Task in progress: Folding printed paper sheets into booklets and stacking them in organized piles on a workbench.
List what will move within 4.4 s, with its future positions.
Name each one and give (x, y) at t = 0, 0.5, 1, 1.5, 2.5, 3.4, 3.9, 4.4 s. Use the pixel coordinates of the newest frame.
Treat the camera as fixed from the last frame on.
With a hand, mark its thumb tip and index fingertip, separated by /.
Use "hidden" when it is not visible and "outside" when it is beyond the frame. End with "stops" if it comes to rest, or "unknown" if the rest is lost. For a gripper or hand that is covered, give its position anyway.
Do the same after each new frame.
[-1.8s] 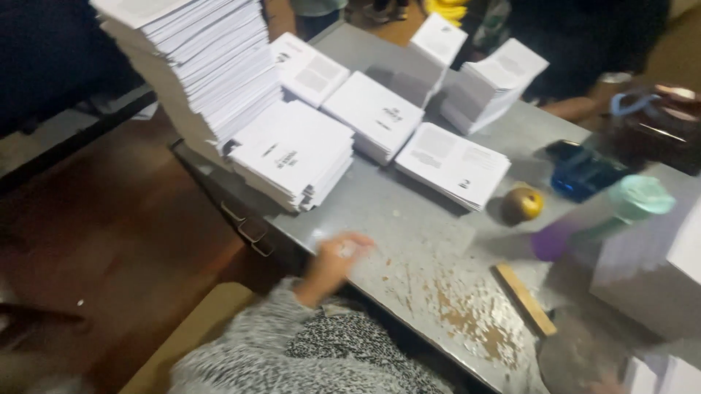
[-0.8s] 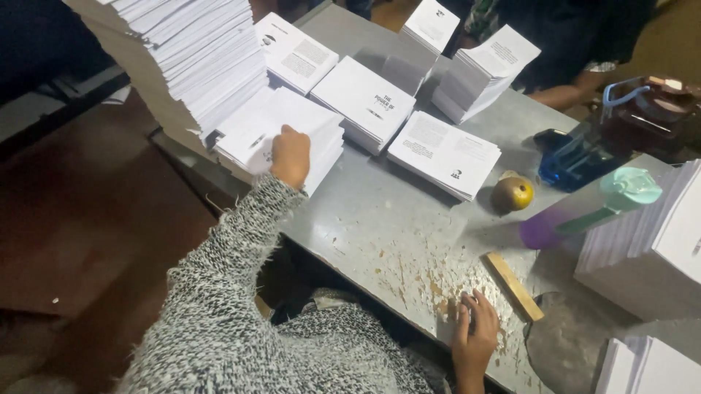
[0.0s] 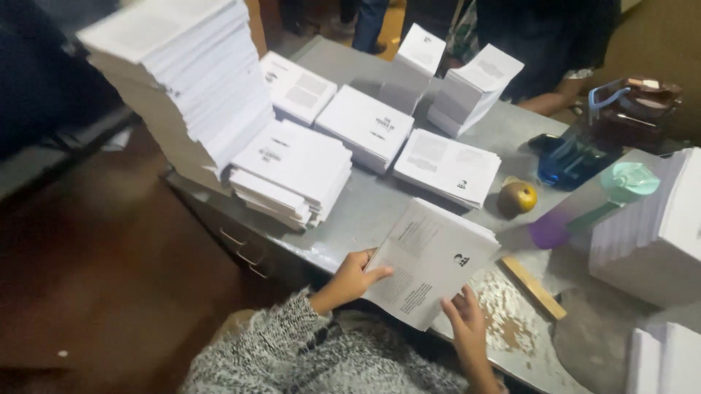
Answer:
small stack of printed sheets: (429, 263) (418, 261) (366, 227) stops
left hand: (392, 270)/(394, 259) (373, 261)/(377, 235) (338, 237)/(331, 213) (345, 244)/(329, 219) (417, 356)/(437, 330) (419, 262)/(418, 233) (447, 272)/(448, 262) (427, 310)/(450, 316)
right hand: (450, 305)/(460, 283) (430, 295)/(441, 278) (363, 288)/(370, 258) (363, 289)/(367, 263) (437, 311)/(468, 283) (418, 351)/(439, 308) (424, 346)/(463, 311) (448, 336)/(459, 314)

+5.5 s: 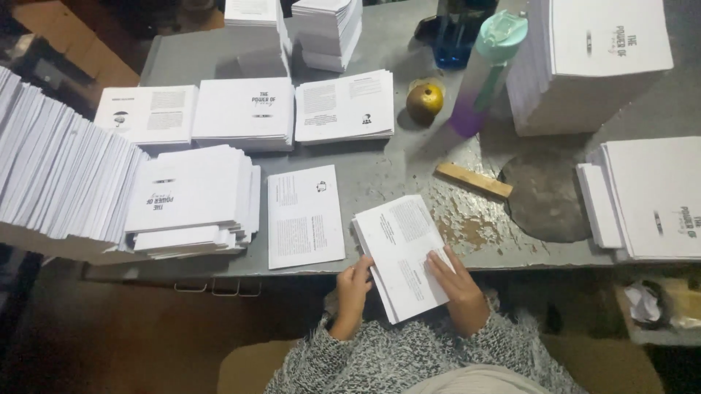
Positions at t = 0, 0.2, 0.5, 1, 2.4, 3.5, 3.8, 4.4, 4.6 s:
folded printed sheet: (403, 257) (397, 257) (410, 262) (409, 263) (404, 275) (406, 246) (407, 246) (408, 252) (409, 257)
left hand: (369, 263)/(374, 260) (375, 264)/(368, 260) (379, 272)/(376, 270) (374, 275)/(371, 269) (371, 279)/(368, 272) (382, 250)/(366, 243) (382, 247)/(366, 242) (377, 253)/(368, 250) (375, 255)/(368, 253)
right hand: (438, 282)/(429, 263) (425, 299)/(417, 264) (446, 269)/(449, 245) (451, 272)/(447, 255) (451, 281)/(454, 289) (445, 244)/(448, 238) (445, 246)/(447, 242) (445, 262)/(452, 256) (445, 268)/(451, 262)

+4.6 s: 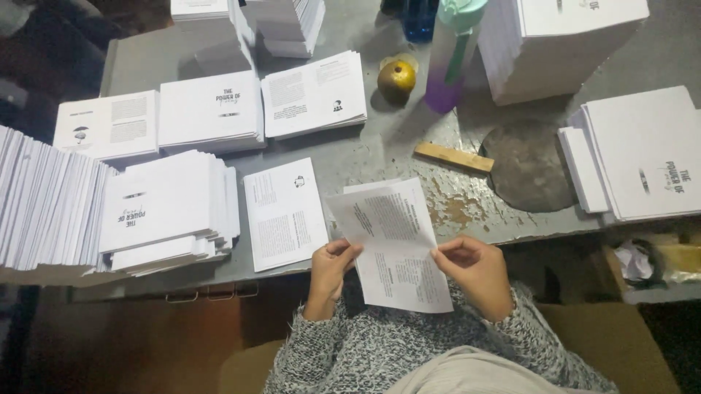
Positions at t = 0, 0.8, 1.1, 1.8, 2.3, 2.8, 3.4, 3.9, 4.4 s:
folded printed sheet: (393, 246) (372, 220) (364, 215) (361, 214) (357, 207) (362, 192) (360, 203) (347, 196) (358, 182)
wooden block: (453, 158) (453, 158) (453, 158) (453, 158) (453, 158) (453, 158) (447, 162) (460, 246) (445, 158)
left hand: (361, 246)/(354, 244) (355, 218)/(342, 215) (351, 211)/(339, 207) (349, 208)/(341, 207) (348, 210)/(323, 190) (407, 224)/(416, 209) (409, 226)/(415, 211) (405, 226)/(393, 190) (406, 226)/(396, 192)
right hand: (428, 255)/(434, 248) (425, 209)/(426, 203) (415, 196)/(418, 192) (416, 198)/(417, 193) (414, 197)/(417, 193) (416, 198)/(420, 194) (436, 172)/(435, 152) (440, 245)/(421, 233) (423, 159)/(414, 150)

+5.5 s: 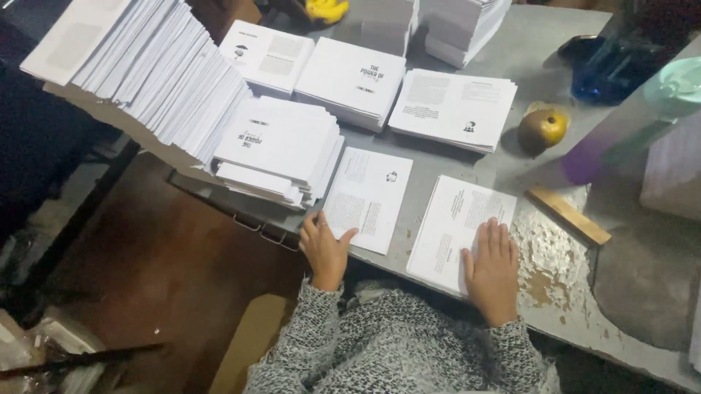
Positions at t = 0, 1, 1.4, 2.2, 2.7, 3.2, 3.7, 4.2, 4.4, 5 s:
folded printed sheet: hidden (453, 246) (453, 248) (454, 247) (448, 241) (445, 257) (447, 260) (445, 258) (446, 258) (463, 253)
left hand: (356, 229)/(324, 212) (463, 316)/(477, 301) (451, 301)/(457, 290) (421, 307)/(437, 285) (410, 295)/(426, 256) (423, 264)/(407, 232) (425, 238)/(415, 213) (434, 221)/(423, 197) (434, 217)/(428, 199) (483, 283)/(488, 257)
right hand: (461, 251)/(481, 227) (474, 277)/(469, 263) (477, 280)/(473, 263) (410, 312)/(416, 294) (448, 317)/(449, 289) (442, 323)/(459, 281) (458, 318)/(460, 287) (458, 316)/(460, 285) (458, 316)/(459, 286) (503, 305)/(508, 280)

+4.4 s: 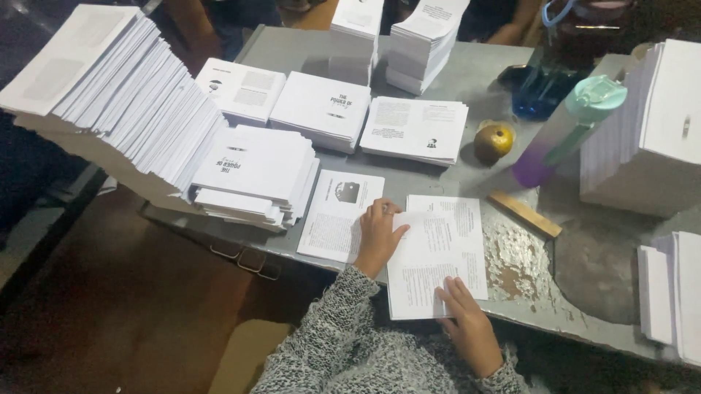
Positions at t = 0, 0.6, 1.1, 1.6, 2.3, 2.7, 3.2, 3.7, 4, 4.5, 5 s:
folded printed sheet: (423, 265) (438, 258) (440, 258) (466, 254) (469, 261) (477, 259) (481, 263) (478, 267) (476, 263) (476, 276) (476, 285)
left hand: (408, 226)/(400, 211) (459, 282)/(461, 258) (466, 294)/(471, 264) (463, 292)/(471, 260) (465, 291)/(471, 255) (467, 282)/(468, 251) (472, 253)/(469, 227) (474, 249)/(464, 220) (458, 248)/(451, 220) (388, 284)/(382, 282) (402, 291)/(404, 277)
right hand: (440, 320)/(438, 289) (479, 302)/(480, 278) (468, 297)/(475, 275) (473, 286)/(501, 278) (461, 296)/(478, 269) (466, 289)/(499, 272) (466, 294)/(506, 277) (466, 310)/(499, 285) (477, 303)/(494, 288) (493, 312)/(506, 295) (480, 311)/(505, 311)

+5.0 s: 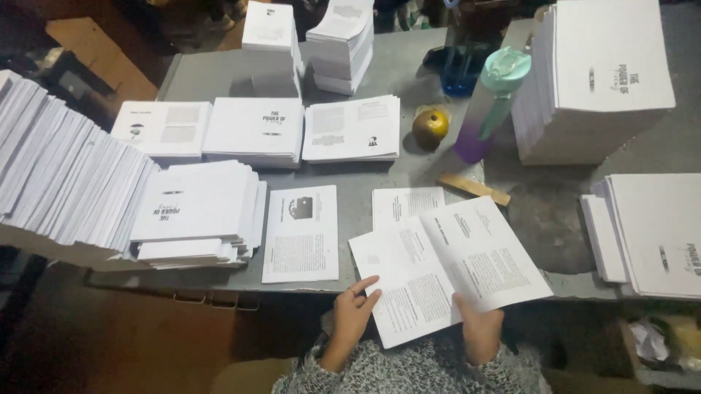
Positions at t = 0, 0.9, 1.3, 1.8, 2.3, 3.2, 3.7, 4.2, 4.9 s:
folded printed sheet: (447, 270) (391, 277) (400, 294) (401, 296) (402, 295) (401, 297) (403, 281) (416, 267) (407, 250)
left hand: (379, 293)/(378, 279) (358, 285)/(363, 283) (365, 291)/(370, 291) (367, 294)/(364, 293) (365, 297)/(360, 291) (364, 296)/(360, 296) (369, 283)/(359, 282) (385, 263)/(374, 253) (374, 244)/(364, 236)
right hand: (456, 295)/(480, 288) (447, 311)/(455, 254) (437, 297)/(433, 283) (440, 299)/(442, 292) (447, 301)/(447, 294) (451, 305)/(448, 300) (450, 281)/(450, 276) (454, 261)/(454, 255) (444, 248)/(447, 245)

